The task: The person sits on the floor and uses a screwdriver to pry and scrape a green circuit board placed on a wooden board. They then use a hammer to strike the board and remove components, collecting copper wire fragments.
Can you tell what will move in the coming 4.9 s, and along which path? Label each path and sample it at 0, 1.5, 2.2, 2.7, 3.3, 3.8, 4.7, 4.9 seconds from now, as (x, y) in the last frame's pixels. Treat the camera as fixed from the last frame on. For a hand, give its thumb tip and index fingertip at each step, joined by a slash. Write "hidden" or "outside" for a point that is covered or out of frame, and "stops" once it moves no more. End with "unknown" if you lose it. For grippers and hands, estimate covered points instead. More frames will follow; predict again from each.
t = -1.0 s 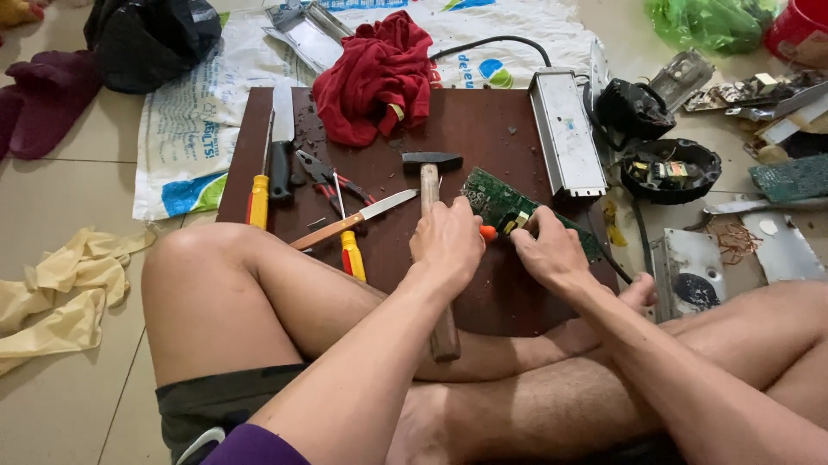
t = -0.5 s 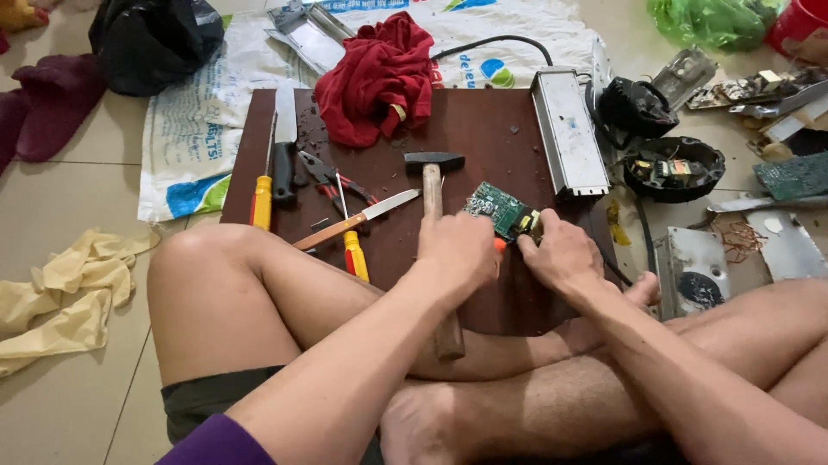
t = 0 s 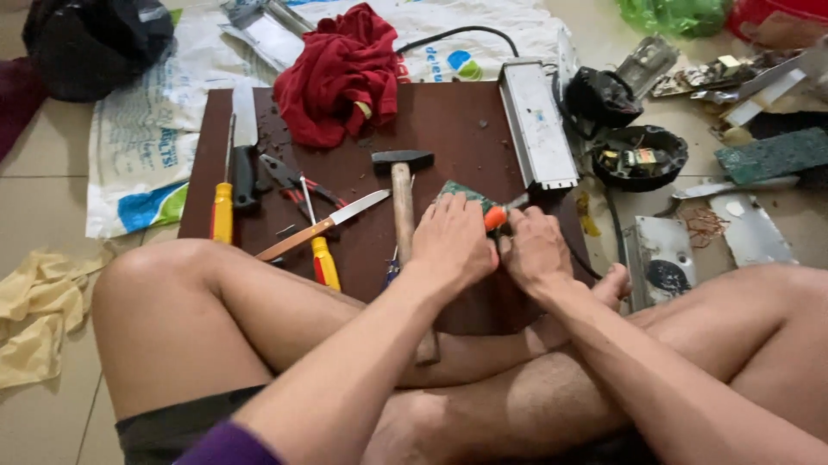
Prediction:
green circuit board: (481, 209) (480, 215) (481, 218) (476, 219) (492, 223) (493, 229) (474, 228) (461, 226)
orange and blue screwdriver: (494, 217) (475, 250) (474, 251) (464, 238) (451, 229) (484, 209) (539, 175) (522, 174)
wooden-handled hammer: (405, 217) (405, 217) (405, 217) (405, 217) (405, 217) (405, 217) (370, 217) (355, 226)
small black and yellow transformer: hidden (527, 250) (665, 159) hidden hidden hidden hidden hidden
left hand: (483, 245)/(471, 223) (461, 257)/(468, 207) (461, 268)/(465, 209) (456, 252)/(453, 228) (440, 240)/(432, 240) (444, 221)/(445, 223) (433, 224)/(425, 200) (408, 264)/(395, 239)
right hand: (507, 242)/(512, 233) (512, 261)/(519, 249) (679, 150)/(678, 150) (549, 189)/(552, 170) (477, 241)/(480, 210) (480, 243)/(483, 214) (494, 205)/(505, 200) (486, 205)/(496, 197)

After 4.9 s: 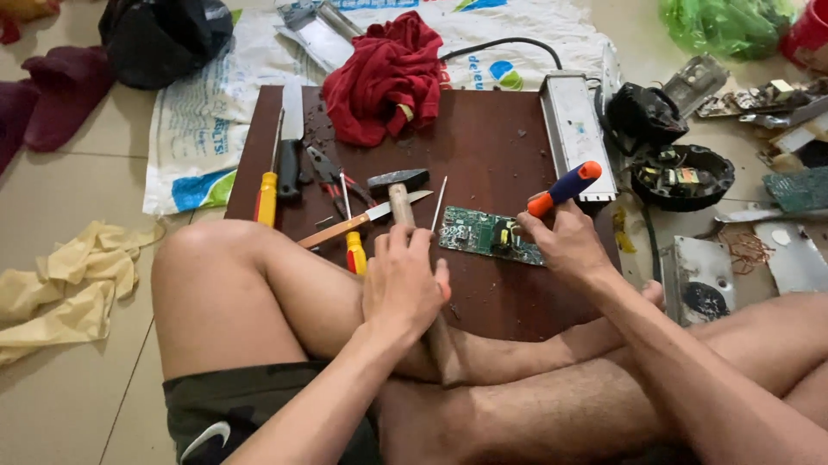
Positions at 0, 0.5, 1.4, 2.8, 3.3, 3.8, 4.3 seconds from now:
orange and blue screwdriver: (560, 191) (529, 193) (517, 209) hidden (531, 202) (562, 200) (552, 209)
wooden-handled hammer: (405, 226) (395, 230) (428, 211) (425, 193) (442, 208) (417, 213) (422, 245)
left hand: (438, 270)/(428, 244) (441, 269)/(430, 259) (447, 259)/(434, 253) (500, 241)/(473, 258) (500, 242)/(487, 280) (466, 234)/(470, 248) (459, 265)/(458, 317)
right hand: (520, 218)/(530, 211) (512, 228)/(518, 217) (501, 235)/(517, 227) (518, 221)/(512, 230) (517, 232)/(525, 223) (522, 227)/(535, 221) (516, 235)/(520, 210)

